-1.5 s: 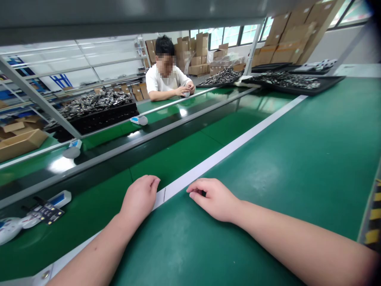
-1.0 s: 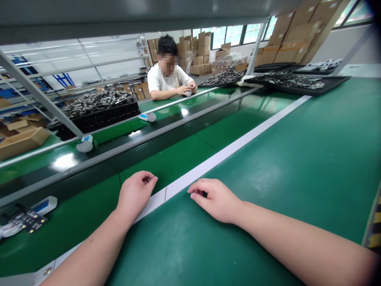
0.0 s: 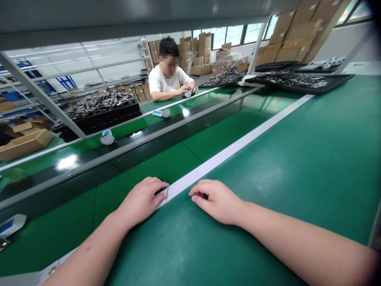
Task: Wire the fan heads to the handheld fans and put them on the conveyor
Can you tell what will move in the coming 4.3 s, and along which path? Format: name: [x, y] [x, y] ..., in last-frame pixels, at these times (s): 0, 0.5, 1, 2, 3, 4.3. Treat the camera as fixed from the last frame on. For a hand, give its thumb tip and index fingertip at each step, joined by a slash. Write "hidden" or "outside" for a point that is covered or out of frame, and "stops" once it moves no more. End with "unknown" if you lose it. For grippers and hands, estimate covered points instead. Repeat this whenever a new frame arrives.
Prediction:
white handheld fan with blue battery: hidden hidden hidden [243, 110] [217, 124] [202, 215]
left hand: [167, 194]/[170, 188] [167, 199]/[170, 201] [168, 196]/[163, 203] [165, 198]/[165, 202] [172, 199]/[182, 192] [187, 222]/[180, 218]
right hand: [194, 197]/[189, 198] [194, 197]/[189, 198] [194, 196]/[189, 198] [195, 197]/[189, 198] [207, 123]/[210, 119] [206, 201]/[202, 201]

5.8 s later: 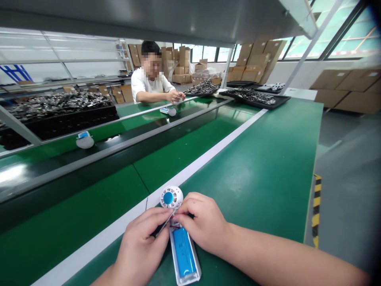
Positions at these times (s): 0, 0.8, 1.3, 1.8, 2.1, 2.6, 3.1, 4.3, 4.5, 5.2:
white handheld fan with blue battery: [179, 234] [133, 185] [81, 207] [81, 207] [81, 207] [81, 207] [81, 207] hidden hidden hidden
white handheld fan with blue battery: hidden [218, 113] [209, 123] [196, 131] [186, 136] [150, 227] [150, 244] [164, 235] [166, 235] [164, 239]
left hand: [167, 221]/[175, 215] [129, 188]/[123, 179] [158, 208]/[163, 193] [160, 213]/[169, 201] [160, 209]/[161, 190] [170, 226]/[171, 200] [165, 217]/[161, 194] [167, 215]/[171, 203] [167, 215]/[172, 205] [166, 220]/[173, 211]
right hand: [176, 214]/[178, 219] [184, 195]/[182, 188] [212, 128]/[215, 126] unknown

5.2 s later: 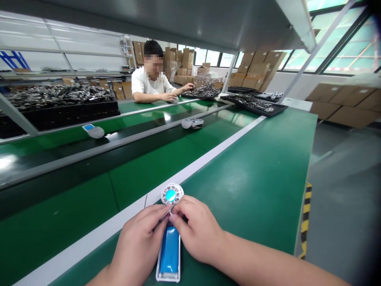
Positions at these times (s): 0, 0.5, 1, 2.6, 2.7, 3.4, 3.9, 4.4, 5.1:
white handheld fan with blue battery: [170, 231] [178, 229] [178, 229] hidden hidden hidden hidden hidden hidden
white handheld fan with blue battery: [192, 123] [192, 123] [192, 123] [192, 123] [194, 129] [165, 132] [138, 135] hidden [194, 262]
right hand: [174, 216]/[176, 223] [175, 215]/[179, 224] [175, 214]/[176, 220] [175, 209]/[163, 202] [174, 210]/[162, 203] [171, 212]/[162, 206] [179, 202]/[169, 200] [175, 205]/[168, 205] [170, 218]/[165, 224]

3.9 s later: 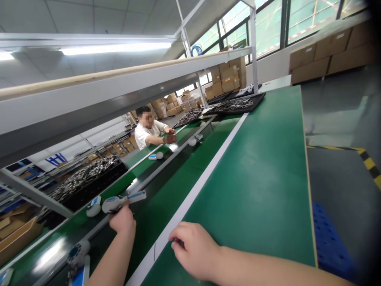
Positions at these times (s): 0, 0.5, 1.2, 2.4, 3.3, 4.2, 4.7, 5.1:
white handheld fan with blue battery: [123, 201] outside outside [132, 280] [134, 273] [83, 249] stops
white handheld fan with blue battery: [195, 141] [195, 141] [195, 141] [195, 141] [195, 141] [165, 177] [162, 198] [180, 285]
left hand: [123, 199]/[120, 200] [145, 250]/[137, 260] [161, 275]/[162, 262] [166, 273]/[171, 261] [170, 279]/[177, 276] [159, 183]/[155, 182] [147, 186]/[149, 186] [170, 239]/[171, 241]
right hand: [176, 243]/[168, 243] [171, 248]/[167, 250] [173, 263]/[170, 272] [174, 264]/[179, 280] [175, 266]/[177, 275] [179, 243]/[169, 241] [184, 219]/[178, 217] [183, 260]/[183, 273]

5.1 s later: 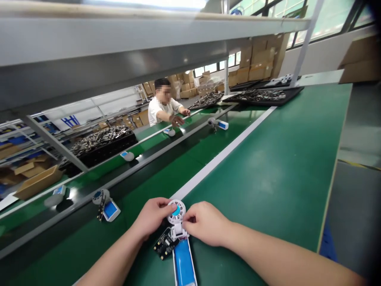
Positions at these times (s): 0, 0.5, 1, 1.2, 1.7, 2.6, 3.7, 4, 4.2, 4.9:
white handheld fan with blue battery: [180, 240] [173, 238] [173, 236] [175, 238] [178, 237] [149, 195] [108, 207] stops
white handheld fan with blue battery: [218, 124] [218, 124] [218, 124] [218, 124] [218, 124] [218, 124] [186, 157] [183, 214] [179, 233] [171, 228]
left hand: [178, 204]/[178, 206] [172, 246]/[162, 213] [172, 236]/[177, 225] [173, 241]/[178, 226] [174, 247]/[179, 227] [138, 191]/[136, 185] [168, 162]/[171, 167] [170, 218]/[171, 216] [180, 237]/[180, 231] [171, 225]/[170, 209]
right hand: [188, 222]/[187, 232] [182, 234]/[179, 237] [182, 234]/[179, 239] [181, 233]/[180, 238] [183, 232]/[183, 238] [179, 222]/[174, 215] [195, 189]/[191, 183] [188, 201]/[195, 210] [183, 216]/[190, 220] [185, 216]/[180, 219]

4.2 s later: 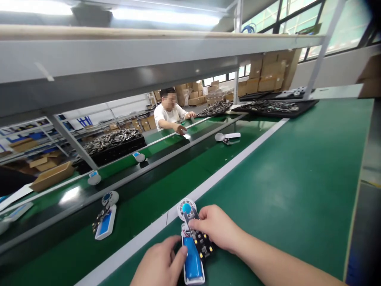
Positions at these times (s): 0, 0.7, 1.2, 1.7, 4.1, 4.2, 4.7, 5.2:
white handheld fan with blue battery: [191, 240] [185, 236] [186, 241] [192, 236] [140, 198] stops
white handheld fan with blue battery: [227, 137] [227, 137] [227, 137] [227, 137] hidden [179, 182] [193, 239] [191, 239]
left hand: [187, 246]/[187, 239] [178, 232]/[178, 215] [183, 237]/[190, 228] [185, 237]/[191, 227] unknown
right hand: [191, 223]/[198, 229] [192, 224]/[188, 227] [192, 237]/[190, 241] [193, 235]/[192, 239] [196, 208]/[193, 200] [191, 215]/[194, 191] [196, 200]/[193, 200] [193, 223]/[187, 224]

